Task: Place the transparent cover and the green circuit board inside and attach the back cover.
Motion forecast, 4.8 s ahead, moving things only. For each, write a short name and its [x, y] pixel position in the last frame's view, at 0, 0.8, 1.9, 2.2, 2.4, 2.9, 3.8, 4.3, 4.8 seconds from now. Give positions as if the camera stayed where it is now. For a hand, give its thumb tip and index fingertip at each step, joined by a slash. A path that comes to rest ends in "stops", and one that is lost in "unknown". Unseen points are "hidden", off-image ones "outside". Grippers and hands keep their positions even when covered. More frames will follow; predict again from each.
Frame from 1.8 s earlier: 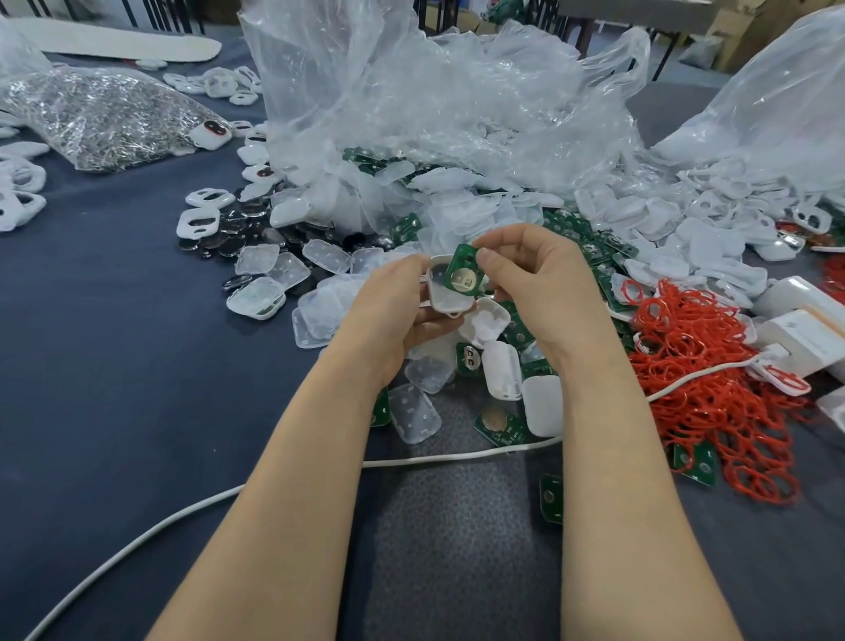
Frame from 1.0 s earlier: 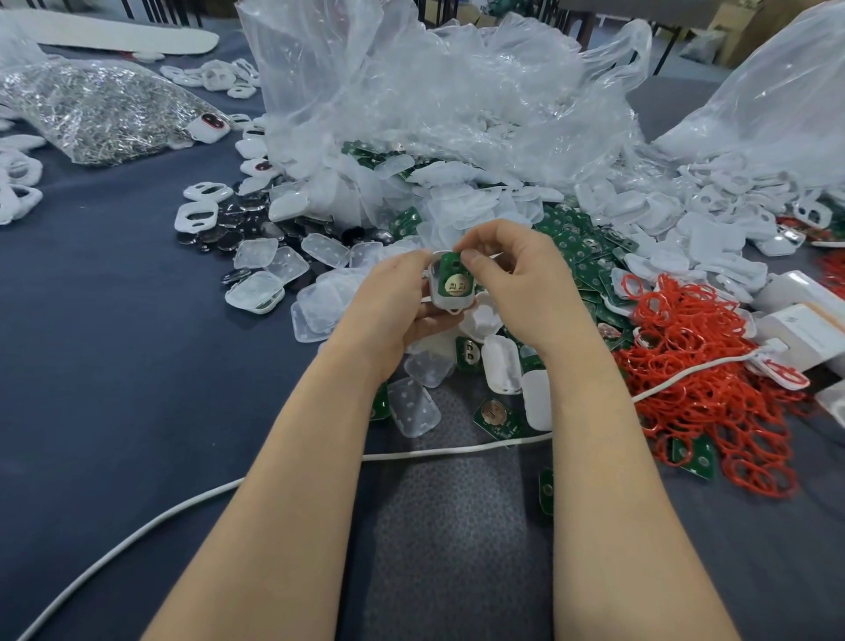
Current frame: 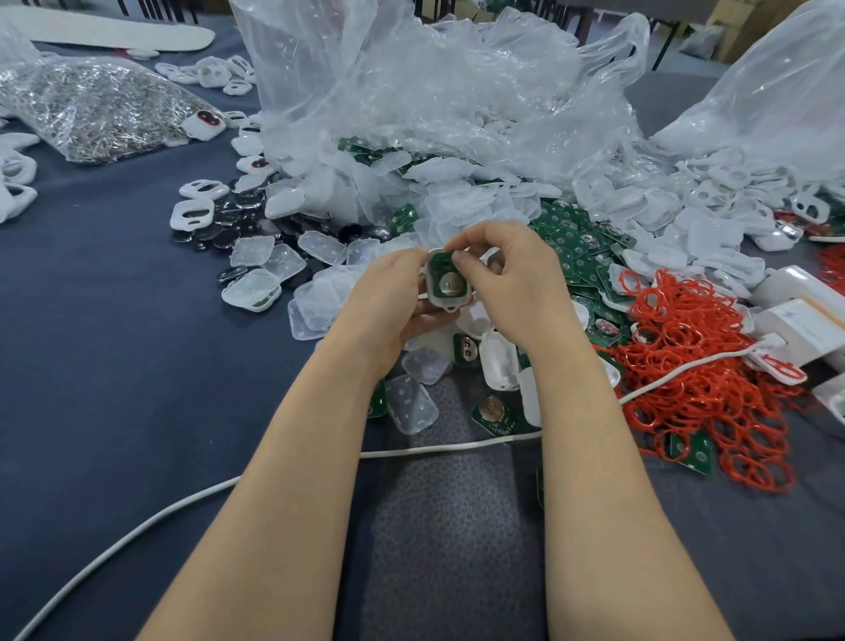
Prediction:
white casing with red-ringed black window: [449, 282] [449, 276] [419, 261] [423, 265] [429, 268] [438, 264] [430, 263] stops
green circuit board: [449, 276] [449, 270] [418, 257] [421, 261] [428, 264] [438, 260] [430, 259] [432, 261] hidden
white back cover: hidden hidden [553, 309] [548, 311] [552, 291] [493, 274] [489, 258] [464, 227] [433, 252]
left hand: [426, 259]/[451, 265] [447, 269]/[452, 256] [416, 251]/[416, 237] [418, 251]/[420, 243] [406, 235]/[423, 244] [447, 267]/[443, 241] [437, 263]/[435, 238] [424, 255]/[431, 240] [408, 243]/[431, 240]
right hand: [455, 254]/[444, 249] [462, 251]/[462, 254] [532, 284]/[536, 276] [536, 301]/[544, 285] [564, 269]/[561, 269] [504, 258]/[502, 262] [494, 253]/[497, 245] [485, 230]/[474, 209] [441, 254]/[448, 234]

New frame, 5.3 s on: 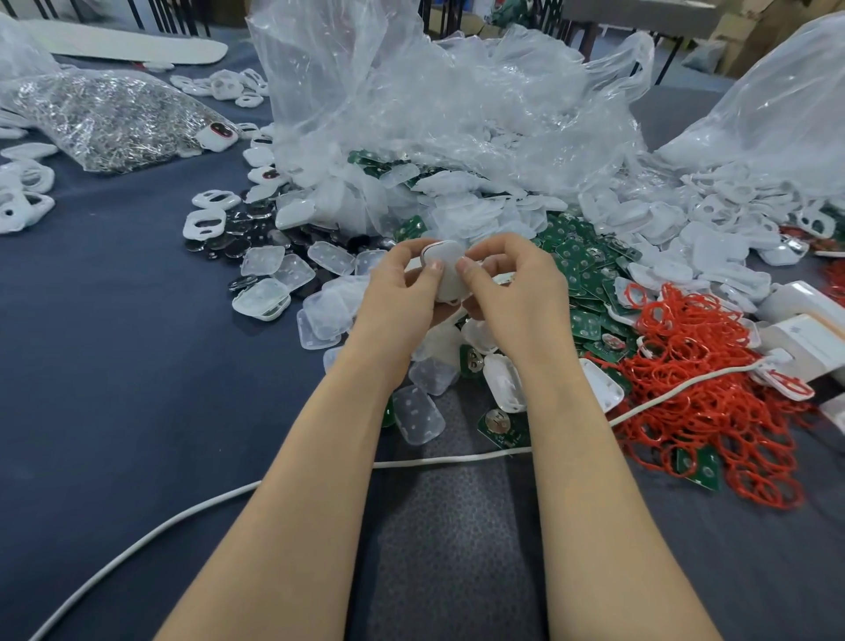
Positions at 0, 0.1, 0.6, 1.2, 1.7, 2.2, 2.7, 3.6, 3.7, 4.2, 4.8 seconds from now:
white back cover: [445, 268] [448, 267] [441, 265] [437, 256] [432, 256] [465, 221] [505, 241] hidden hidden hidden hidden
left hand: [437, 261]/[449, 246] [439, 261]/[452, 245] [428, 260]/[440, 248] [415, 255]/[439, 243] [412, 262]/[434, 243] [421, 251]/[435, 247] [450, 275]/[449, 255] [425, 263]/[444, 255] stops
right hand: [459, 257]/[463, 257] [461, 257]/[467, 254] [463, 250]/[467, 240] [421, 265]/[445, 254] [421, 273]/[449, 250] [487, 223]/[484, 210] [522, 250]/[522, 219] [448, 281]/[446, 253] [448, 282]/[446, 253] [444, 283]/[444, 264] [443, 273]/[443, 263]

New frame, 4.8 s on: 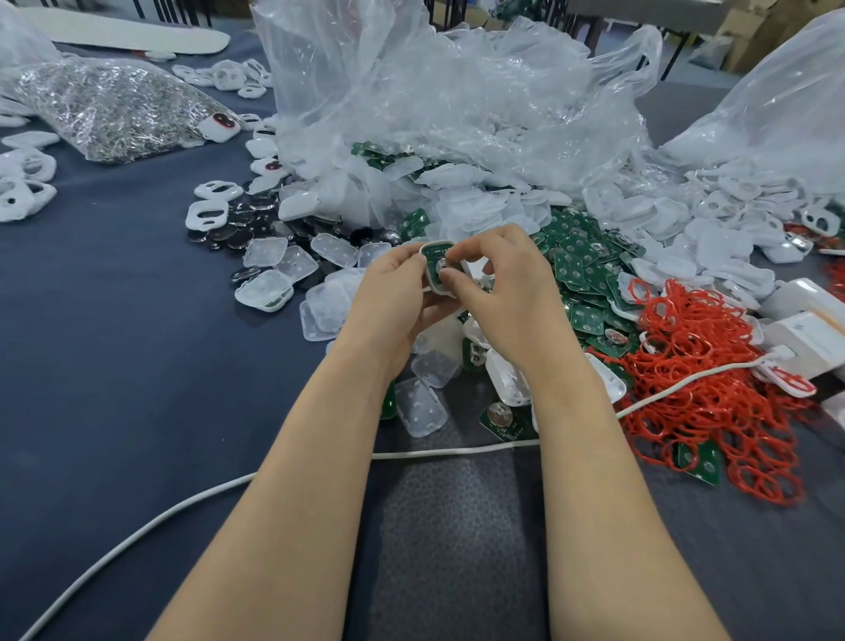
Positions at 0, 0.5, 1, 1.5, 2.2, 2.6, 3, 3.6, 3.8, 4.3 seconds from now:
left hand: [427, 261]/[450, 250] [427, 259]/[452, 250] [429, 263]/[452, 253] [428, 265]/[456, 252] [431, 255]/[456, 246] [427, 258]/[452, 247] [429, 252]/[451, 248] [444, 266]/[448, 250] [440, 267]/[445, 247] [435, 262]/[439, 245]
right hand: [446, 266]/[447, 256] [445, 267]/[448, 258] [456, 266]/[445, 261] [444, 275]/[443, 261] [445, 274]/[447, 259] [446, 271]/[445, 258] [458, 261]/[451, 251] [514, 246]/[488, 237] [534, 269]/[523, 262] [528, 272]/[527, 256]

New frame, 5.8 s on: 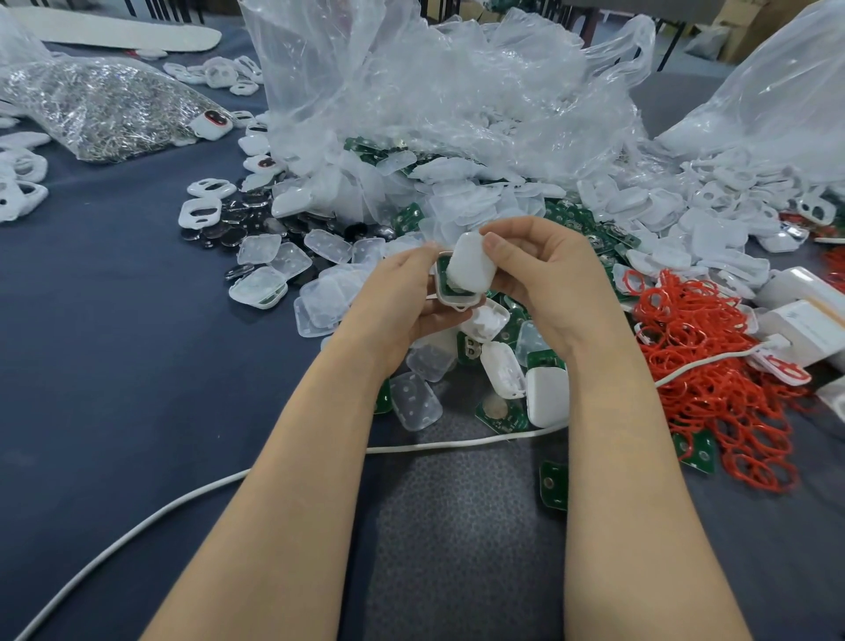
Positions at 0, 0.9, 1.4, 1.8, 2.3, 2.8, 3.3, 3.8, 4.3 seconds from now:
white casing with red-ringed black window: [456, 282] [463, 280] [473, 273] [464, 259] [467, 242] [466, 234] [458, 241] [464, 248] [462, 241]
white back cover: [471, 263] [462, 276] [475, 270] [464, 258] [469, 240] [467, 232] [459, 239] [465, 246] [463, 238]
left hand: [438, 248]/[461, 260] [468, 273]/[473, 259] [477, 272]/[494, 244] [494, 269]/[480, 225] [484, 255]/[469, 217] [473, 237]/[481, 223] [474, 256]/[470, 218] [473, 254]/[480, 221] [463, 243]/[466, 207]
right hand: [481, 241]/[478, 233] [464, 254]/[465, 249] [484, 244]/[478, 261] [477, 226]/[463, 255] [489, 219]/[477, 238] [490, 207]/[459, 237] [480, 223]/[457, 237] [473, 223]/[453, 240] [486, 221]/[452, 243]

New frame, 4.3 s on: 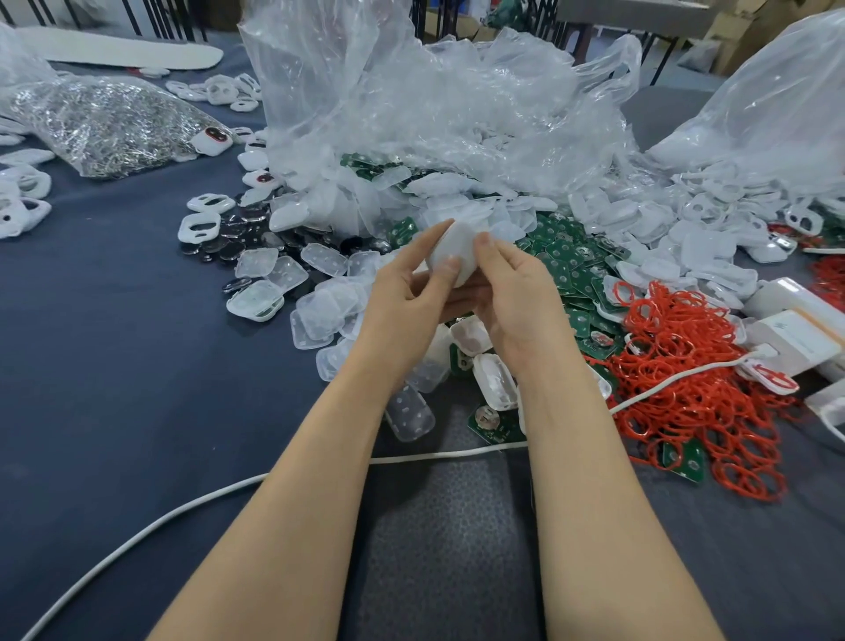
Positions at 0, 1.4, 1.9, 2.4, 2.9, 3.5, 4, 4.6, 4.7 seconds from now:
white casing with red-ringed black window: [454, 254] [458, 251] [456, 255] [452, 240] [444, 243] [435, 247] [442, 247] stops
left hand: [455, 256]/[458, 222] [445, 253]/[445, 252] [445, 253]/[440, 251] [436, 254]/[440, 235] [424, 250]/[425, 236] [420, 246]/[419, 245] [427, 251]/[425, 246] [432, 256]/[432, 247] [430, 255]/[433, 242]
right hand: [478, 234]/[445, 255] [471, 231]/[445, 235] [458, 251]/[452, 248] [463, 241]/[464, 224] [450, 251]/[448, 242] [438, 252]/[434, 220] [445, 242]/[440, 232] [448, 246]/[443, 247] [454, 243]/[445, 247]

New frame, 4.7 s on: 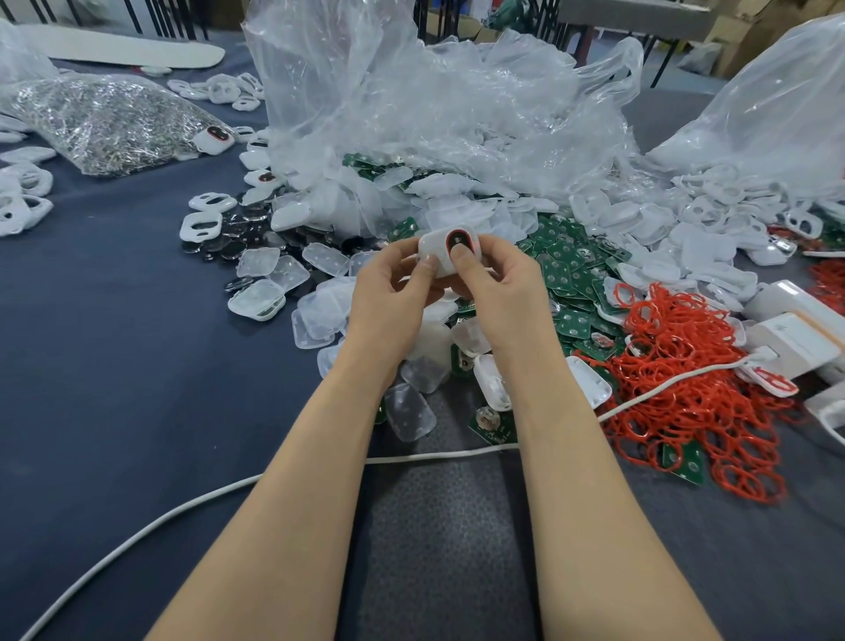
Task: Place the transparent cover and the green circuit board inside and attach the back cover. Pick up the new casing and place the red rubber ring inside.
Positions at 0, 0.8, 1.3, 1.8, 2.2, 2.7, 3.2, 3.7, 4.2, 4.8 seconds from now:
white casing with red-ringed black window: [449, 251] [234, 210] [193, 180] [208, 173] [289, 237] [300, 246] [303, 246] [126, 273] [63, 292] [63, 292]
assembled white device with red-ringed black window: [261, 177] [261, 177] [264, 165] [266, 152] [337, 227] [342, 241] [350, 241] [185, 265] [132, 280] [132, 280]
left hand: [431, 256]/[435, 243] [228, 191]/[248, 201] [183, 181]/[196, 171] [200, 176]/[213, 165] [273, 232]/[292, 223] [288, 235]/[305, 228] [285, 233]/[302, 223] [117, 262]/[126, 263] [194, 210]/[186, 200] [354, 254]/[360, 246]
right hand: [456, 245]/[446, 248] [314, 194]/[295, 181] [258, 181]/[272, 170] [262, 144]/[272, 141] [339, 214]/[342, 197] [339, 243]/[347, 233] [349, 242]/[355, 229] [177, 259]/[198, 266] [315, 213]/[306, 212] [471, 274]/[481, 256]

